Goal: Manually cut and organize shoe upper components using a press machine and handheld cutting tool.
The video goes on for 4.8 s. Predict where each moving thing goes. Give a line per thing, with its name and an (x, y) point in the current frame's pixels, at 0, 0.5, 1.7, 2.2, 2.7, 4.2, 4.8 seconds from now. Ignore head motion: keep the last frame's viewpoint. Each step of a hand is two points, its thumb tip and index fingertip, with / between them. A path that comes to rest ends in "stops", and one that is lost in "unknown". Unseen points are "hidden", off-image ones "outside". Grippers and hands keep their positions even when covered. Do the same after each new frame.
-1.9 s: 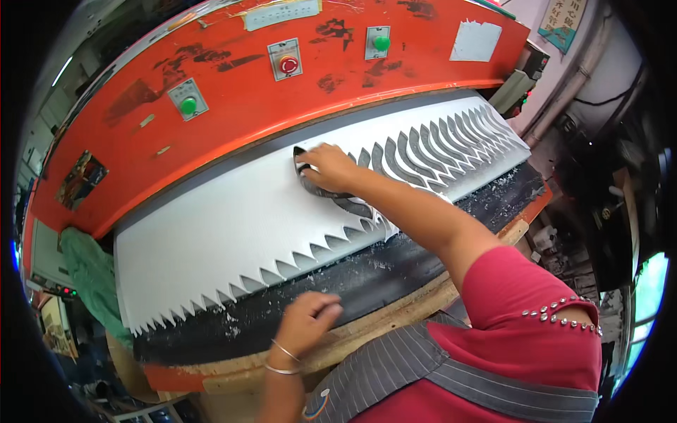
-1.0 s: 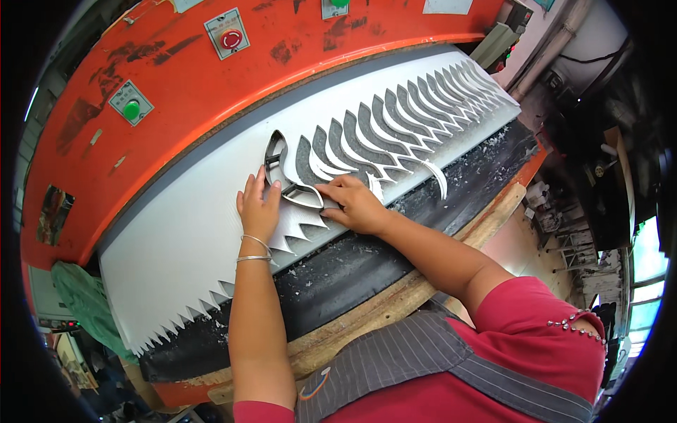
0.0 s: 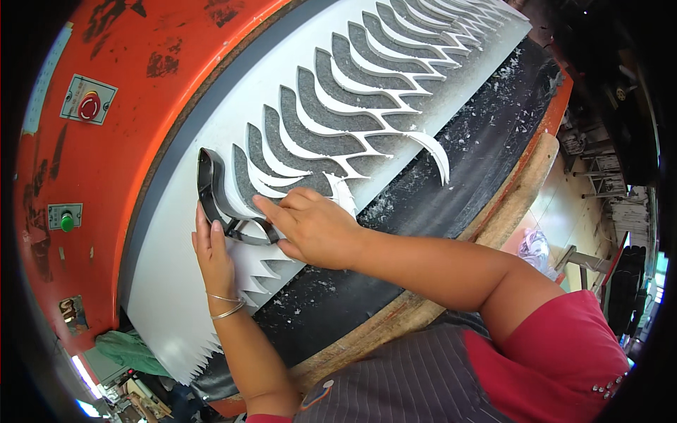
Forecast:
curved black metal cutting die: (219, 206) (219, 209) (236, 238) hidden hidden (351, 397) (435, 413)
left hand: (214, 223)/(201, 201) (218, 223)/(207, 199) (201, 281)/(201, 268) (178, 364)/(193, 369) (336, 349)/(333, 348) (379, 409)/(342, 381) (477, 389)/(439, 399)
right hand: (285, 242)/(262, 198) (288, 242)/(266, 206) (295, 188)/(317, 101) (382, 6)/outside (371, 333)/(363, 324) (385, 376)/(374, 363) (450, 366)/(442, 374)

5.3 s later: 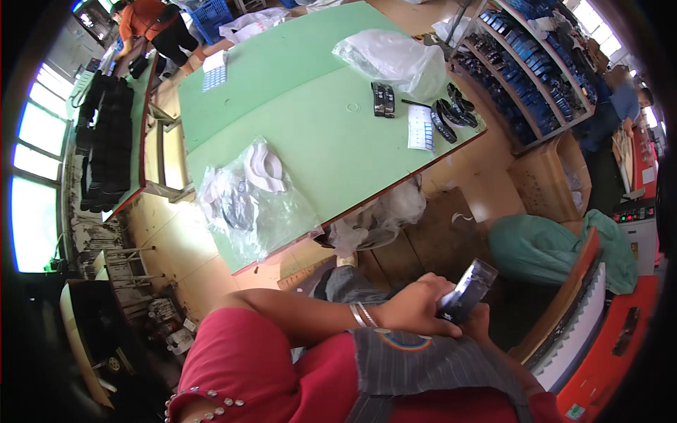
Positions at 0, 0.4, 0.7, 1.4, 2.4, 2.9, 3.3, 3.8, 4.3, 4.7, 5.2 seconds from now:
curved black metal cutting die: (468, 292) (406, 237) (375, 208) (457, 161) (416, 214) (387, 171) (378, 174) (398, 182) (377, 156) (357, 155) (371, 182)
stack of curved white cut pieces: hidden hidden hidden hidden (377, 223) (362, 196) (353, 191) (356, 240) (359, 211) (367, 221) (365, 253)
left hand: (454, 335)/(452, 301) (422, 282)/(410, 257) (381, 208)/(381, 209) (455, 195)/(439, 180) (424, 256)/(400, 221) (360, 189)/(368, 188) (362, 208)/(364, 201) (366, 241)/(361, 235) (348, 198)/(348, 192) (352, 225)/(358, 228) (330, 244)/(345, 260)
right hand: (439, 316)/(441, 301) (405, 274)/(404, 266) (401, 224)/(394, 233) (461, 179)/(428, 162) (402, 227)/(380, 198) (399, 188)/(396, 198) (396, 192)/(388, 193) (409, 202)/(396, 200) (385, 164)/(386, 183) (367, 159)/(365, 194) (398, 203)/(391, 204)

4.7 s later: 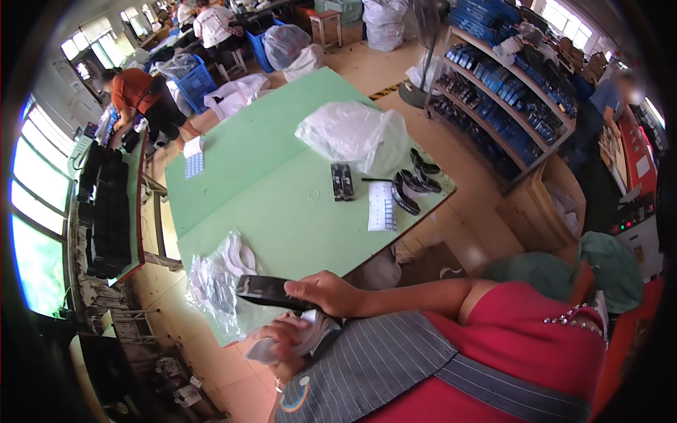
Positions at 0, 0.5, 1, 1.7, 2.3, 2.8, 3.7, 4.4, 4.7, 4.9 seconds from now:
curved black metal cutting die: (273, 293) (280, 317) (353, 237) (328, 230) stops
stack of curved white cut pieces: (291, 338) (296, 357) (251, 357) (247, 319) (261, 332) (266, 331) (279, 309) (278, 288) (264, 265) (229, 238)
clear plastic bag of white pieces: (243, 270) (243, 270) (243, 270) (243, 270) (248, 287) (252, 287) (277, 280) (299, 275) (301, 267) (278, 262)
fanned bunch of white serrated pieces: hidden hidden hidden hidden hidden (273, 281) (300, 280) (324, 289) (353, 309) (382, 300)
left hand: (273, 345)/(287, 340) (267, 351)/(281, 362) (249, 351)/(249, 351) (250, 312)/(247, 318) (268, 326)/(263, 327) (273, 327)/(270, 327) (287, 307)/(283, 306) (284, 288)/(278, 287) (270, 264)/(265, 263) (236, 236)/(233, 236)
right hand: (290, 287)/(299, 308) (317, 324)/(320, 317) (351, 243)/(360, 234) (302, 324)/(293, 322) (266, 281)/(271, 266) (265, 288)/(270, 272) (299, 295)/(304, 287) (328, 293)/(326, 289) (373, 328)/(366, 318) (403, 323)/(396, 309)

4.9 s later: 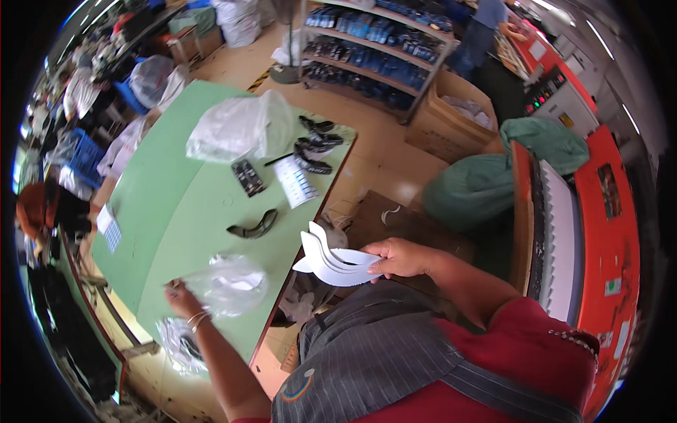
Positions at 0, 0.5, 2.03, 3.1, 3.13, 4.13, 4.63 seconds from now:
stack of curved white cut pieces: (172, 286) hidden hidden (245, 332) (255, 333) (323, 362) (301, 310)
clear plastic bag of white pieces: (227, 283) (230, 285) (230, 279) (206, 294) stops
fanned bunch of white serrated pieces: (336, 261) (422, 174) hidden hidden hidden hidden hidden
crumpled translucent plastic bag: hidden hidden hidden hidden hidden (325, 259) (323, 292)
left hand: (178, 279)/(175, 281) (186, 273)/(180, 271) (188, 297)/(175, 295) (243, 323)/(241, 328) (258, 325)/(256, 330) (331, 356)/(327, 360) (312, 302)/(312, 306)
right hand: (369, 271)/(355, 263) (447, 192)/(440, 186) (518, 126)/(520, 124) (406, 258)/(404, 256) (404, 256)/(404, 255) (322, 272)/(326, 265) (352, 305)/(344, 297)

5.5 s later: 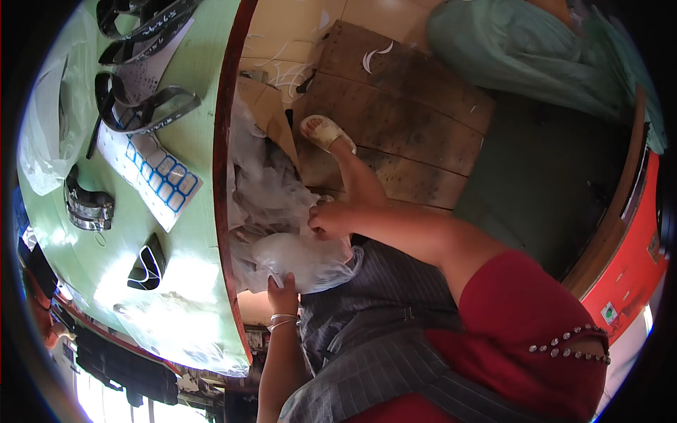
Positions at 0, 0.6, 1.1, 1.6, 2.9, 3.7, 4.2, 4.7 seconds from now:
stack of curved white cut pieces: (277, 279) (261, 258) (258, 263) (256, 269) (249, 194) (174, 368) (197, 392) outside
crumpled translucent plastic bag: (301, 260) (294, 234) (276, 249) (290, 235) (278, 167) hidden hidden hidden
long clear plastic bag: hidden hidden hidden hidden (393, 150) (234, 344) (222, 383) outside
left hand: (290, 275)/(282, 273) (276, 247)/(266, 247) (242, 274)/(255, 259) (272, 260)/(265, 247) (254, 187)/(242, 188) (188, 372)/(169, 336) (178, 397)/(167, 377) outside
right hand: (317, 235)/(316, 228) (275, 147)/(272, 136) (276, 189)/(271, 166) (329, 260)/(316, 222) (425, 174)/(432, 157) (587, 360)/(615, 350) (298, 401)/(247, 403) outside

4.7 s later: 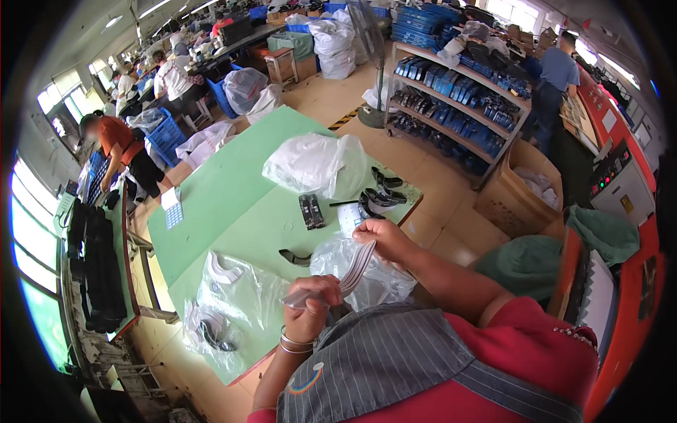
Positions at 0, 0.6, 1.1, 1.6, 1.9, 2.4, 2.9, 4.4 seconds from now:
stack of curved white cut pieces: (336, 283) (348, 288) (357, 291) (371, 292) (426, 269) hidden hidden hidden
clear plastic bag of white pieces: (241, 291) (241, 291) (241, 291) (241, 291) (241, 291) (309, 308) (282, 281) (263, 182)
long clear plastic bag: (365, 275) (358, 214) (388, 267) (389, 250) (445, 229) (348, 298) (374, 290) (317, 169)
left hand: (309, 304)/(320, 284) (366, 274)/(377, 262) (359, 296)/(353, 277) (360, 285)/(356, 267) (279, 323)/(248, 317) (312, 299)/(307, 297) (284, 284)/(292, 280) (213, 253)/(249, 235)
right hand: (357, 236)/(356, 240) (353, 272)/(349, 270) (409, 222)/(402, 223) (415, 241)/(415, 237) (473, 212)/(474, 196) (357, 304)/(332, 271) (364, 287)/(348, 278) (366, 273)/(357, 264)

